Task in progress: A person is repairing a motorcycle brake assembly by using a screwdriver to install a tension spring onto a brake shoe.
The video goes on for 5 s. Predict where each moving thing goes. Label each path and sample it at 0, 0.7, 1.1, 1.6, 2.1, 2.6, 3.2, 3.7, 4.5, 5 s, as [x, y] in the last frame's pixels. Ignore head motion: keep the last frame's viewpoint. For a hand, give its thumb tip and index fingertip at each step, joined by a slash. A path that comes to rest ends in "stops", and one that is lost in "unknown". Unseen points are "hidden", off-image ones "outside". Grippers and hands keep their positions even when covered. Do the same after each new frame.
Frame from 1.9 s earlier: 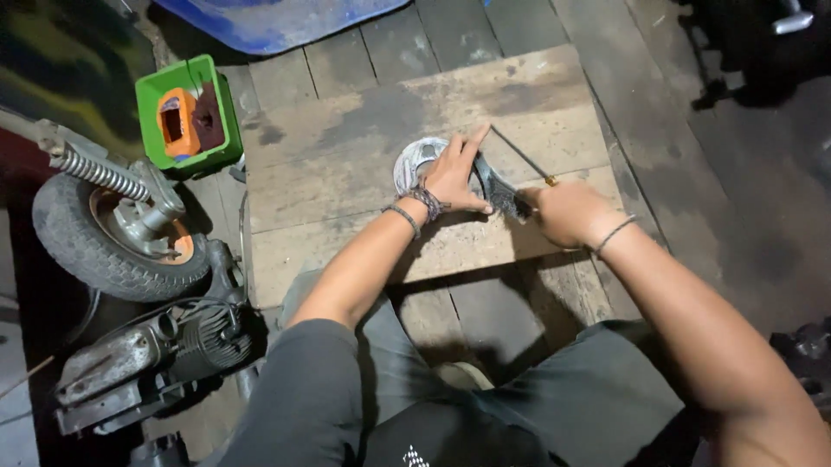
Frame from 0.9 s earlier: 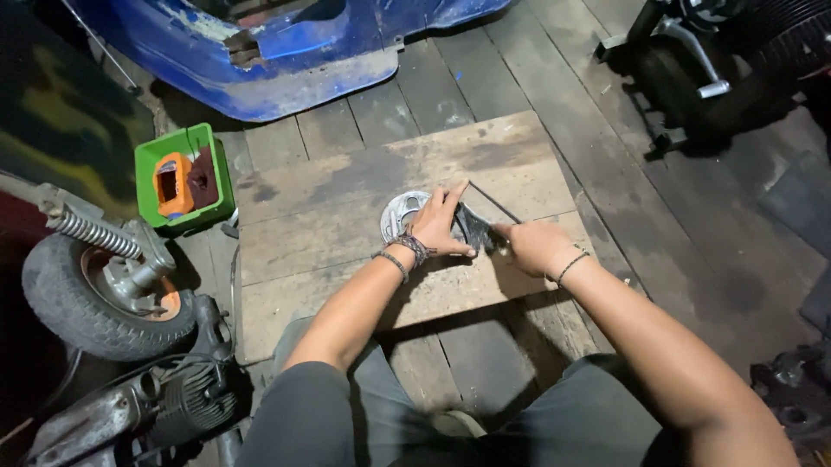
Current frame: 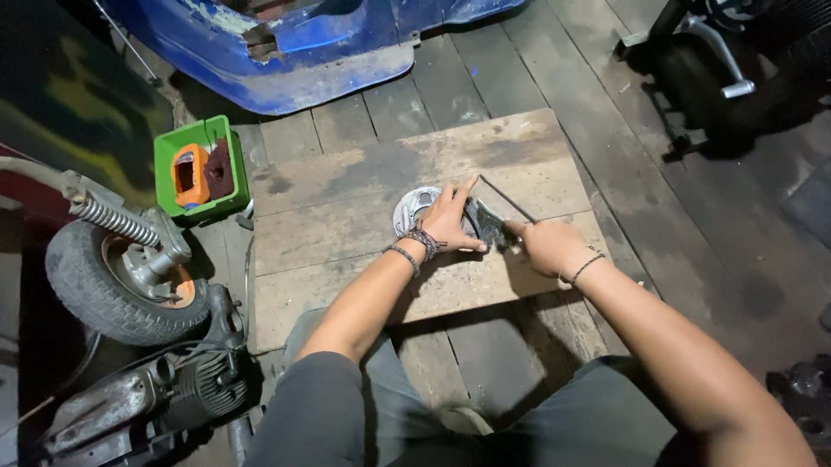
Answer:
wire brush: [500, 227] [504, 239] [506, 237] [505, 236] [502, 230] [498, 225] [505, 236] [513, 245] stops
right hand: [521, 257]/[508, 223] [525, 254]/[511, 236] [527, 251]/[515, 233] [522, 250]/[512, 233] [523, 246]/[507, 226] [519, 253]/[504, 223] [523, 253]/[509, 232] [536, 258]/[521, 245] stops

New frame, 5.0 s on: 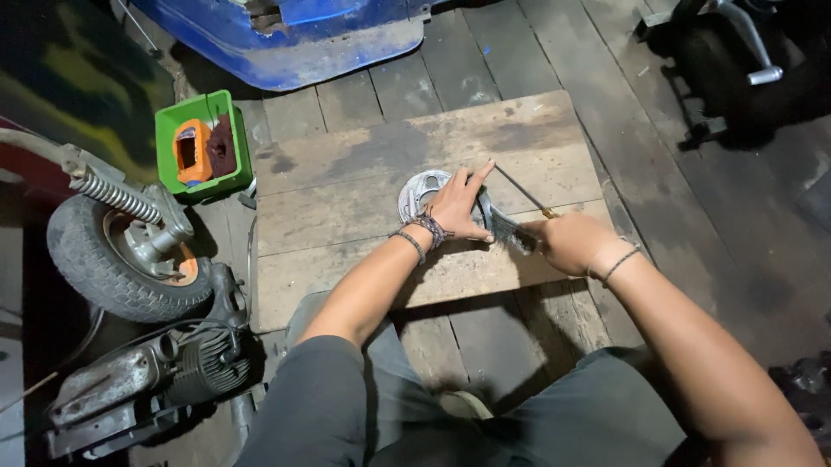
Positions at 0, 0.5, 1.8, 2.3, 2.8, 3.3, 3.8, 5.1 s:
wire brush: [515, 231] [510, 227] [514, 225] [515, 235] [510, 226] [509, 217] [504, 213] [512, 224]
right hand: [539, 245]/[524, 229] [534, 245]/[518, 223] [537, 241]/[522, 223] [539, 246]/[524, 233] [531, 243]/[514, 223] [531, 239]/[515, 220] [530, 247]/[512, 212] [528, 250]/[519, 221]

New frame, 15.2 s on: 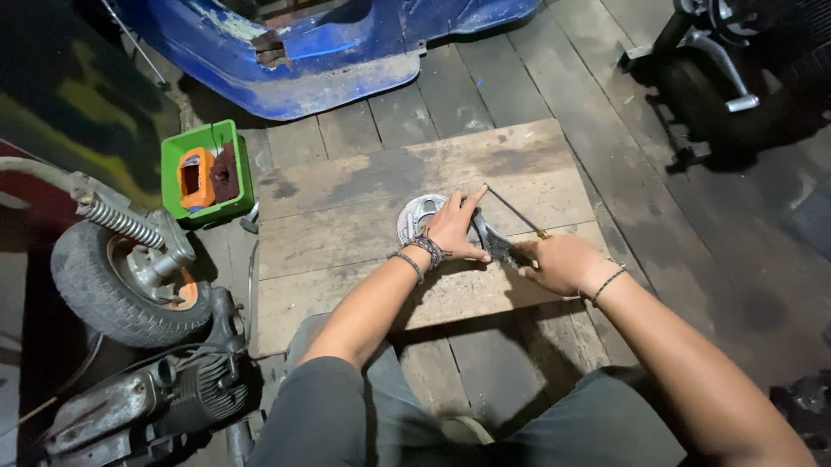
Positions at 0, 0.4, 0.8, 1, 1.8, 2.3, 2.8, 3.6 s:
wire brush: [508, 250] [507, 243] [509, 235] [500, 229] [513, 238] [517, 243] [526, 232] [515, 237]
right hand: [519, 270]/[517, 247] [521, 266]/[515, 243] [535, 249]/[531, 242] [522, 246]/[518, 234] [532, 252]/[532, 245] [535, 256]/[535, 250] [557, 244]/[556, 234] [542, 231]/[551, 239]

